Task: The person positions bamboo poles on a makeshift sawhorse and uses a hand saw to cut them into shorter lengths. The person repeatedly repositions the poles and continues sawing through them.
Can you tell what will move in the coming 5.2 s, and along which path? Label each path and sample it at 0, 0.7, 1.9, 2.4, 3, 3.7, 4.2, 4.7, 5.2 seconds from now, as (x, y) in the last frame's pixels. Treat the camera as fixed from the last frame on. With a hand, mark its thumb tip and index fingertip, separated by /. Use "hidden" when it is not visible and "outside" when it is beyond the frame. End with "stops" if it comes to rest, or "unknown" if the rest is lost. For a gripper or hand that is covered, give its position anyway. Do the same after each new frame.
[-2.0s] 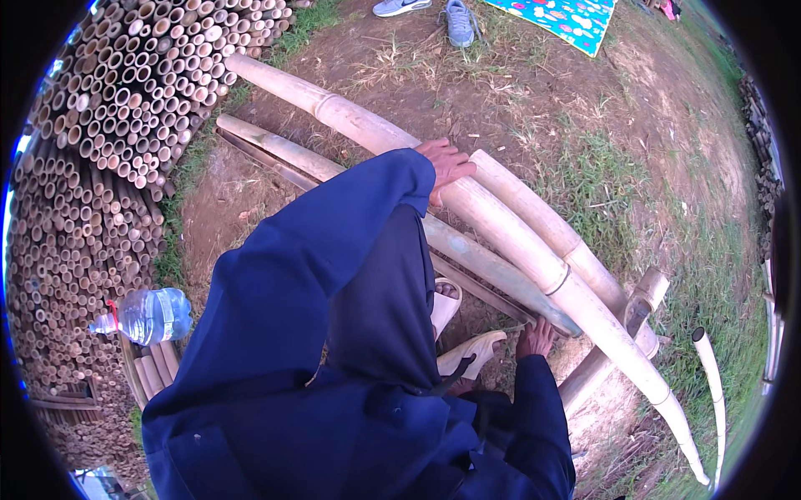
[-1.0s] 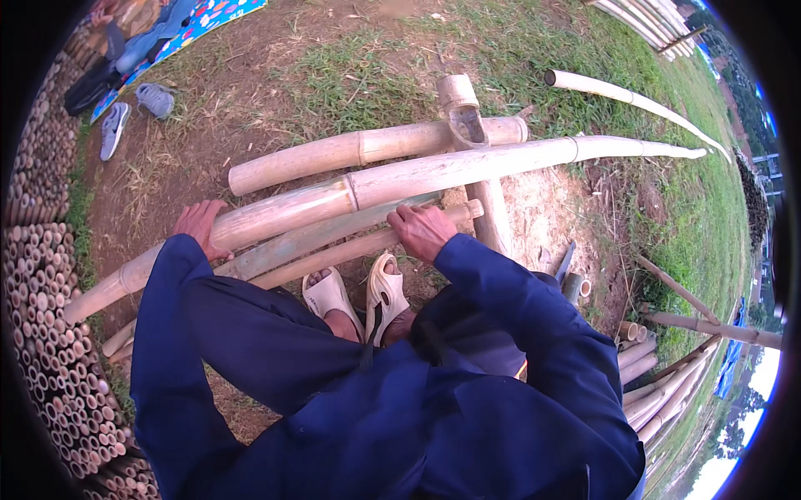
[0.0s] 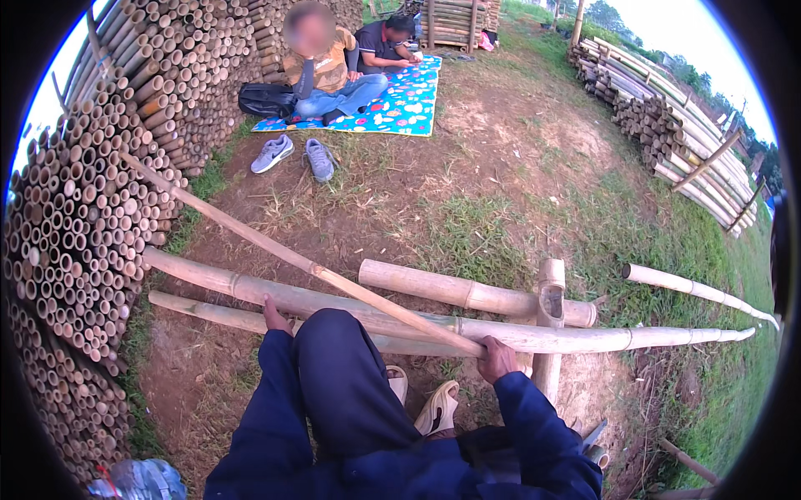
long thick bamboo pole: (438, 329) (414, 328) (428, 329) (429, 331) (435, 340) (433, 348) (431, 349) (373, 319) (413, 329)
thin bamboo measuring stick: (315, 269) (348, 287) (381, 301) (382, 303) (398, 315) (388, 322) (388, 319) (326, 289) (326, 290)
left hand: (262, 294)/(271, 299) (276, 254)/(285, 259) (291, 273)/(289, 277) (295, 277)/(295, 279) (298, 288)/(300, 301) (290, 287)/(299, 304) (281, 283)/(288, 295) (246, 256)/(251, 267) (241, 259)/(249, 268)
right hand: (481, 354)/(481, 343) (559, 359)/(561, 355) (565, 330)/(566, 307) (559, 333)/(558, 309) (543, 341)/(539, 320) (534, 358)/(528, 324) (530, 353)/(523, 321) (478, 337)/(467, 302) (476, 330)/(469, 306)

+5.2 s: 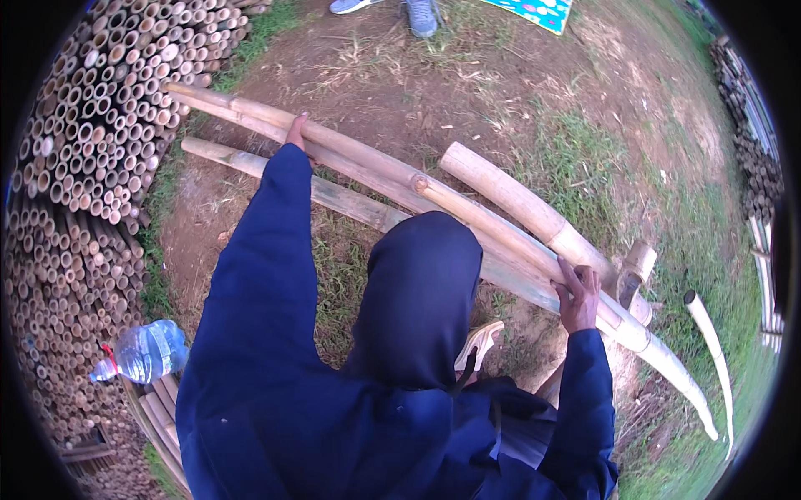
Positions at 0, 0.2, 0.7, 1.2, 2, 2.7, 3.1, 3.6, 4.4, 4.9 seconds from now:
long thick bamboo pole: (482, 244) (514, 261) (587, 300) (592, 304) (545, 282) (520, 276) (523, 284) stops
thin bamboo measuring stick: (400, 172) (405, 187) (452, 214) (449, 203) (411, 191) (373, 174) (373, 180) (375, 174) (369, 166) (387, 180)
left hand: (300, 113)/(308, 124) (286, 120)/(297, 134) (385, 92)/(372, 63) (509, 265)/(530, 245) (499, 284)/(533, 240) (480, 263)/(502, 237) (478, 263)/(509, 236) (491, 264)/(506, 233) (525, 266)/(514, 228) (511, 270)/(516, 235)
right hand: (554, 286)/(559, 258) (544, 284)/(556, 252) (533, 287)/(546, 254) (530, 283)/(545, 251) (553, 300)/(576, 274) (544, 299)/(558, 262) (549, 292)/(557, 267) (554, 293)/(563, 276) (569, 286)/(578, 265) (550, 292)/(557, 273)

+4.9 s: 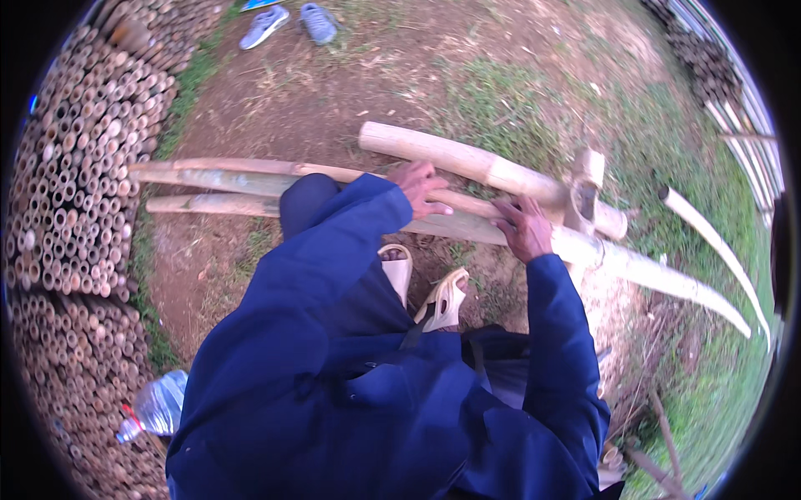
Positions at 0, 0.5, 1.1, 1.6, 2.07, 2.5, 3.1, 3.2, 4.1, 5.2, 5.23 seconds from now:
long thick bamboo pole: (469, 227) (469, 227) (548, 235) (550, 234) (558, 243) (539, 239) stops
thin bamboo measuring stick: (307, 170) (347, 177) (427, 184) (429, 186) (427, 188) (422, 188) (422, 191) (422, 190) hidden hidden hidden
hand saw with orange handle: (606, 363) (606, 363) (551, 391) (574, 407) (616, 363) (576, 312) (565, 289) (569, 276) (568, 267) (554, 310) (559, 295)
left hand: (447, 215)/(444, 182) (416, 224)/(429, 185) (400, 212)/(417, 166) (411, 213)/(422, 167) (410, 216)/(423, 172) (409, 219)/(424, 178) (412, 220)/(420, 182) (411, 217)/(418, 180) (452, 193)/(447, 152) (495, 246)/(503, 209) (495, 246)/(503, 208)
right hand: (495, 224)/(496, 203) (482, 228)/(490, 202) (505, 411)/(505, 413) (532, 416)/(537, 419) (561, 406)/(569, 396) (537, 352)/(543, 347) (527, 336)/(533, 330) (530, 322)/(535, 320) (530, 310)/(534, 306) (525, 361)/(533, 349) (527, 346)/(534, 337)

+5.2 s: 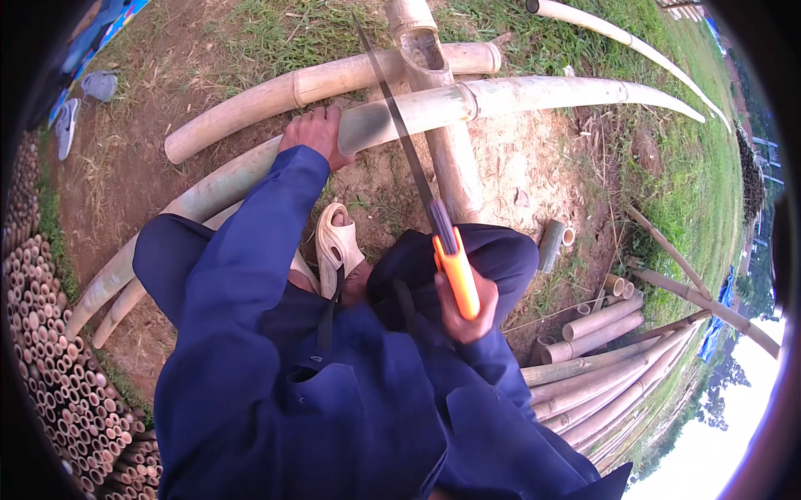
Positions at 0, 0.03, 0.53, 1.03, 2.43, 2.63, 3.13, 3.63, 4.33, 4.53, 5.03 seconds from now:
hand saw with orange handle: (428, 200) (422, 178) (419, 174) (432, 213) (440, 223) (417, 139) (416, 145) (418, 139) (428, 200) (445, 228) (444, 224)
right hand: (438, 268)/(441, 249) (431, 251)/(434, 235) (423, 246)/(427, 233) (443, 280)/(445, 258) (450, 303)/(452, 283) (432, 234)/(436, 235) (432, 236)/(434, 234) (435, 231)/(438, 231) (436, 276)/(440, 268) (456, 306)/(460, 290) (456, 305)/(458, 293)

